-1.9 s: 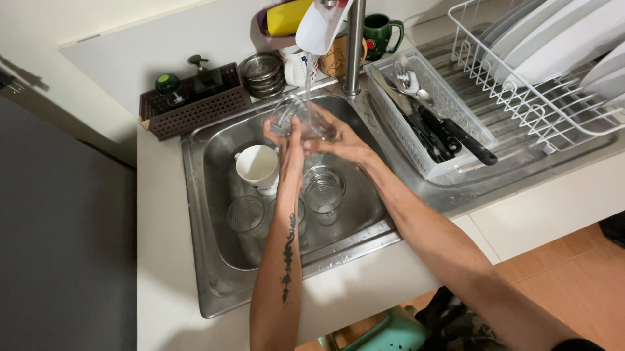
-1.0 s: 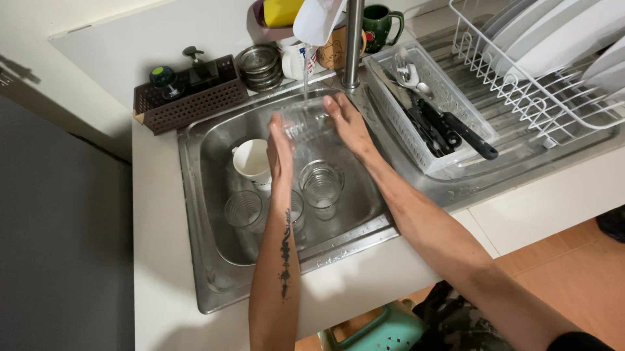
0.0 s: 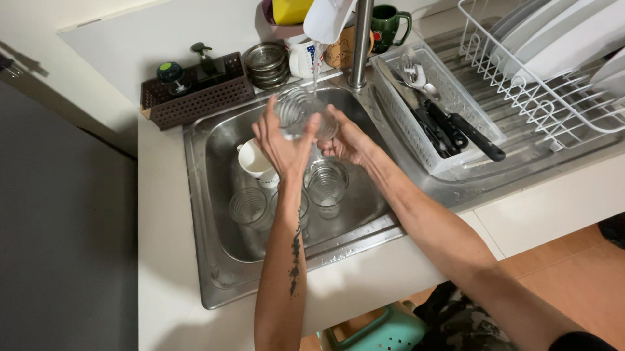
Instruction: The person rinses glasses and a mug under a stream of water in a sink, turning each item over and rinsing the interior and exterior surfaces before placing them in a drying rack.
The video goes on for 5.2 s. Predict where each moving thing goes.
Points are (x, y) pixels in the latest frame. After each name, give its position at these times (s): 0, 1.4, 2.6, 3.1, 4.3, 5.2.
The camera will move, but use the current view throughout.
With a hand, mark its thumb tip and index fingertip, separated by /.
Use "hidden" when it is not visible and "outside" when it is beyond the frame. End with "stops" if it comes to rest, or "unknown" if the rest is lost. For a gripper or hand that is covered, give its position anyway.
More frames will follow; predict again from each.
clear ribbed drinking glass: (305, 115) (307, 114) (314, 137) (314, 137) (319, 114) (244, 131)
left hand: (319, 116)/(274, 95) (298, 106)/(273, 87) (307, 112)/(304, 110) (309, 114)/(307, 114) (329, 124)/(291, 99) (252, 131)/(218, 115)
right hand: (329, 105)/(315, 130) (330, 106)/(306, 129) (313, 148)/(309, 161) (310, 151)/(315, 166) (350, 97)/(341, 106) (325, 112)/(323, 107)

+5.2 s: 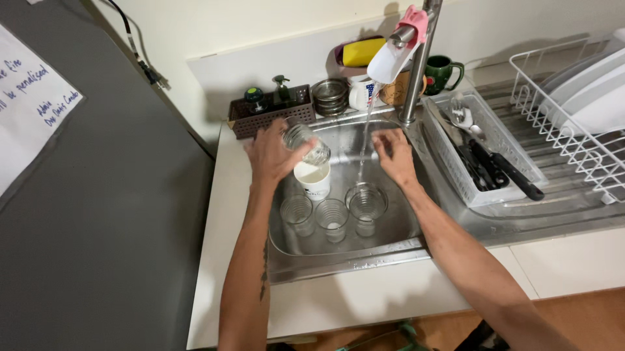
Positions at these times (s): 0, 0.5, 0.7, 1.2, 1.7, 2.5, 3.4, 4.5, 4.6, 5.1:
clear ribbed drinking glass: (307, 143) (309, 148) (304, 144) (232, 119) (227, 135) hidden (227, 136) stops
clear ribbed drinking glass: (364, 210) (364, 210) (364, 210) (364, 210) (364, 210) (364, 210) (362, 145) (362, 130) (360, 135) (347, 145)
left hand: (313, 144)/(288, 130) (284, 140)/(307, 168) (280, 139)/(305, 164) (253, 115)/(208, 102) (238, 124)/(200, 121) (249, 108)/(207, 96) (371, 164)/(348, 127) (342, 142)/(333, 129) (343, 142)/(336, 131) (329, 142)/(345, 152)
right hand: (375, 138)/(373, 134) (378, 142)/(378, 135) (379, 142)/(379, 135) (387, 142)/(381, 134) (384, 145)/(381, 135) (362, 177)/(366, 181) (381, 134)/(376, 144) (366, 130)/(379, 138) (372, 125)/(378, 137) (351, 152)/(354, 155)

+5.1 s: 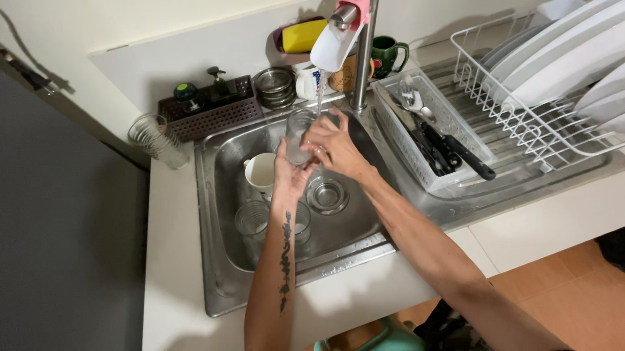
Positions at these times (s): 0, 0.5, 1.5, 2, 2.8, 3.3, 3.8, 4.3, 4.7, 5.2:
clear ribbed drinking glass: (300, 137) (302, 139) (311, 147) (314, 117) (323, 129) (312, 128) (311, 126) (319, 128) (320, 130) (312, 131)
left hand: (279, 135)/(299, 144) (281, 133)/(304, 139) (317, 133)/(285, 127) (292, 123)/(292, 123) (300, 131)/(302, 131) (288, 132)/(308, 137) (288, 130)/(310, 134) (291, 133)/(307, 141) (335, 146)/(316, 145) (318, 136)/(324, 148)
right hand: (305, 145)/(308, 148) (337, 126)/(333, 122) (302, 124)/(296, 136) (303, 144)/(317, 145) (328, 114)/(323, 130) (326, 121)/(334, 88) (321, 122)/(324, 90) (307, 129)/(334, 87) (323, 112)/(328, 114) (321, 118)/(323, 116)

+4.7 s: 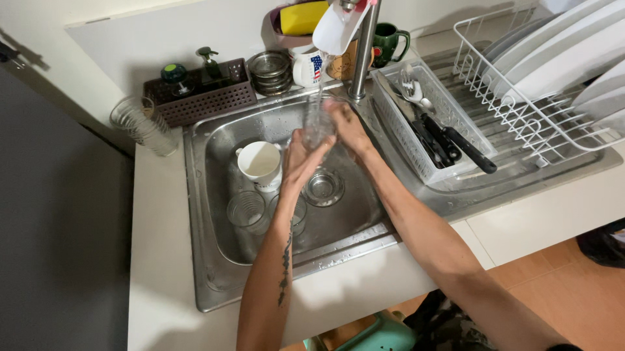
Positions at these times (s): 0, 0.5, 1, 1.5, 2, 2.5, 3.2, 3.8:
clear ribbed drinking glass: (318, 121) (310, 121) (321, 123) (312, 121) (318, 120) (317, 121) (307, 116) (305, 116)
left hand: (335, 138)/(314, 136) (317, 126)/(323, 139) (319, 149)/(299, 119) (307, 149)/(288, 116) (316, 146)/(295, 115) (286, 126)/(307, 136) (275, 127)/(290, 133) (271, 123)/(289, 130)
right hand: (323, 102)/(326, 104) (320, 108)/(321, 106) (308, 146)/(323, 98) (297, 147)/(317, 96) (304, 138)/(323, 94) (314, 127)/(327, 95) (378, 89)/(355, 77) (316, 158)/(306, 131)

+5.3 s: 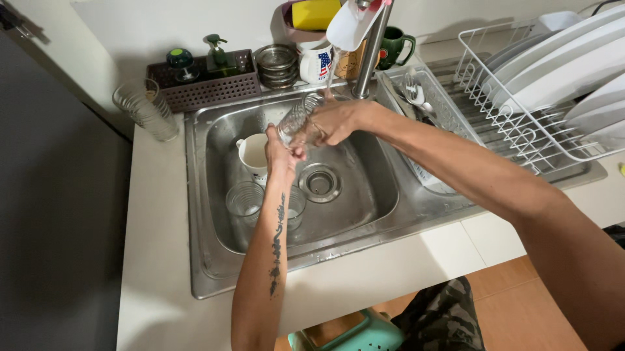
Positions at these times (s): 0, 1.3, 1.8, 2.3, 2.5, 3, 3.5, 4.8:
clear ribbed drinking glass: (302, 120) (325, 127) (319, 136) (278, 142) (276, 135) (204, 116) (135, 139) (148, 138)
left hand: (270, 122)/(286, 130) (320, 124)/(307, 122) (339, 161)/(312, 135) (282, 164)/(267, 125) (271, 157)/(256, 121) (226, 148)/(199, 113) (168, 141)/(124, 140) (238, 170)/(199, 148)
right hand: (314, 148)/(304, 146) (340, 106)/(337, 127) (325, 107)/(333, 123) (348, 106)/(345, 116) (346, 107)/(344, 115) (341, 119)/(346, 107) (350, 115)/(352, 101) (355, 116)/(356, 99)

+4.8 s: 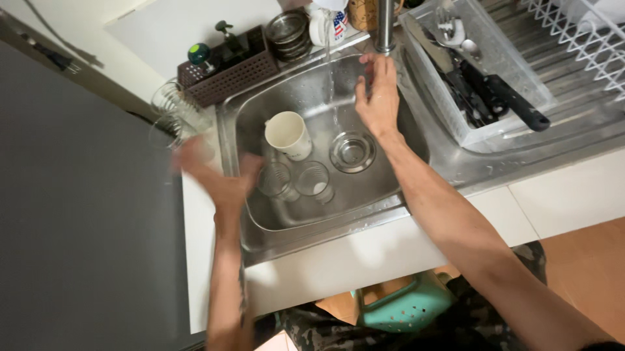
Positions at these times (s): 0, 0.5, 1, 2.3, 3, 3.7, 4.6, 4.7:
clear ribbed drinking glass: (314, 182) (318, 183) (329, 107) (327, 92) (325, 84) stops
left hand: (247, 160)/(204, 149) (314, 204)/(321, 163) (336, 122)/(306, 107) (336, 125)/(306, 97) (333, 120)/(307, 97) (334, 123)/(306, 98) (327, 119)/(304, 97) (327, 115)/(302, 96)
right hand: (363, 81)/(361, 62) (363, 80)/(365, 62) (366, 60)/(369, 67) (325, 98)/(340, 69) (330, 90)/(354, 42) (327, 98)/(345, 45) (340, 129)/(348, 104) (339, 120)/(354, 102)

